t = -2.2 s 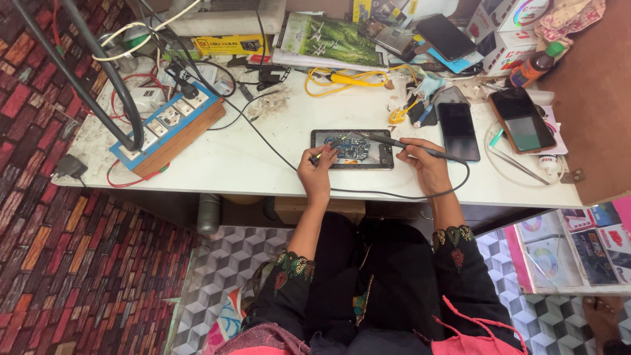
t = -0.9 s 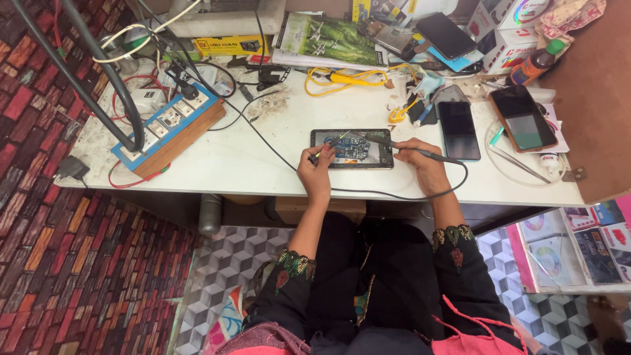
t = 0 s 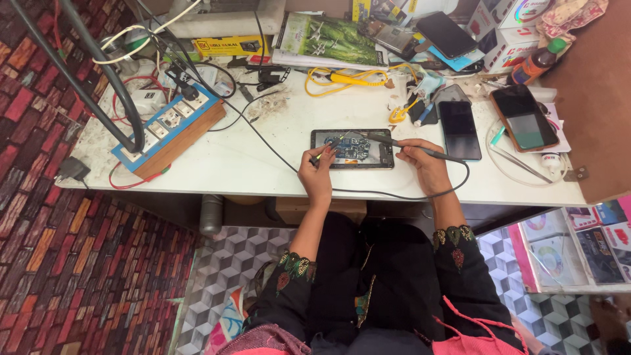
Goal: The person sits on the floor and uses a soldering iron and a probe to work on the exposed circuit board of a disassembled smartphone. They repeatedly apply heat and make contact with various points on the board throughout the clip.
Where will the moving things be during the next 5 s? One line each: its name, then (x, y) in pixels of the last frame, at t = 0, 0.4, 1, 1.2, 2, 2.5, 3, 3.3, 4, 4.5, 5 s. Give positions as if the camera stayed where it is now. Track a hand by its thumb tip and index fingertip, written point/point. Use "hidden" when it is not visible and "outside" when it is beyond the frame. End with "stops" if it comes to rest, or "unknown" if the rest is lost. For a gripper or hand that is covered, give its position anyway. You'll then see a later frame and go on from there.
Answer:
dark corded soldering iron: (405, 147) (405, 146) (405, 146) (405, 146) (404, 147) (404, 147) (405, 146) (407, 146) (421, 147) (418, 153) (416, 151)
small black-handled probe: (326, 150) (326, 150) (326, 150) (327, 150) (327, 150) (326, 149) (326, 149) (323, 147) (327, 145) (340, 149) (350, 153)
left hand: (326, 150)/(327, 150) (326, 150)/(326, 151) (325, 150)/(326, 150) (326, 150)/(326, 150) (325, 149)/(326, 150) (325, 150)/(325, 149) (326, 149)/(326, 150) (320, 148)/(320, 150) (324, 150)/(323, 148) (334, 152)/(333, 154) (345, 160)/(345, 160)
right hand: (408, 148)/(401, 144) (408, 148)/(401, 144) (409, 148)/(401, 144) (408, 148)/(401, 144) (406, 149)/(400, 145) (407, 148)/(400, 144) (408, 147)/(401, 144) (410, 146)/(402, 142) (440, 144)/(428, 145) stops

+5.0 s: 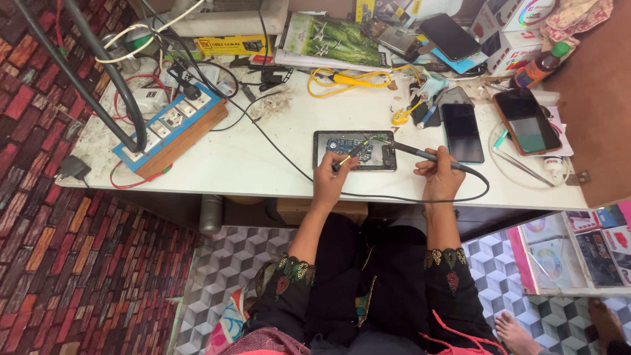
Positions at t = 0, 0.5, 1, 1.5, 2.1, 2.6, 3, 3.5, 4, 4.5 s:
dark corded soldering iron: (419, 153) (419, 151) (411, 155) (413, 154) (413, 156) (412, 156) (411, 156) (407, 144) (407, 148) (401, 149)
small black-handled probe: (352, 154) (347, 151) (324, 144) (310, 108) (322, 99) (310, 119) (309, 139) (315, 143) stops
left hand: (347, 161)/(347, 160) (343, 159)/(342, 158) (317, 149)/(319, 147) (317, 103)/(312, 104) (327, 94)/(325, 96) (301, 117)/(299, 118) (300, 138)/(298, 140) (307, 138)/(304, 141) stops
right hand: (442, 147)/(429, 151) (443, 147)/(430, 150) (423, 154)/(416, 150) (422, 153)/(415, 150) (422, 154)/(414, 150) (421, 154)/(414, 152) (423, 156)/(414, 152) (419, 142)/(410, 141) (414, 145)/(409, 145) (411, 143)/(406, 147)

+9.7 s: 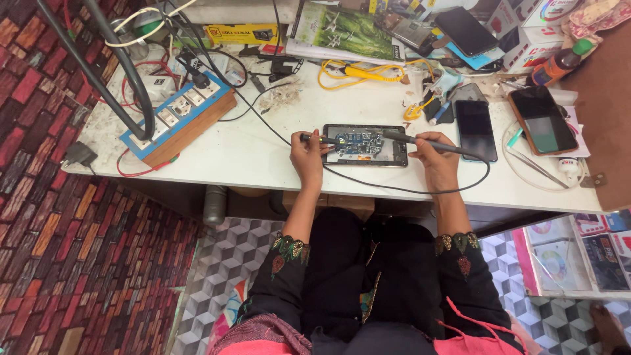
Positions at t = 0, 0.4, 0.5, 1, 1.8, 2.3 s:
dark corded soldering iron: (416, 141) (411, 124) (408, 123) (402, 126) stops
right hand: (419, 140)/(419, 135) (423, 117)/(413, 122) (423, 112)/(413, 120) (410, 113)/(404, 123) stops

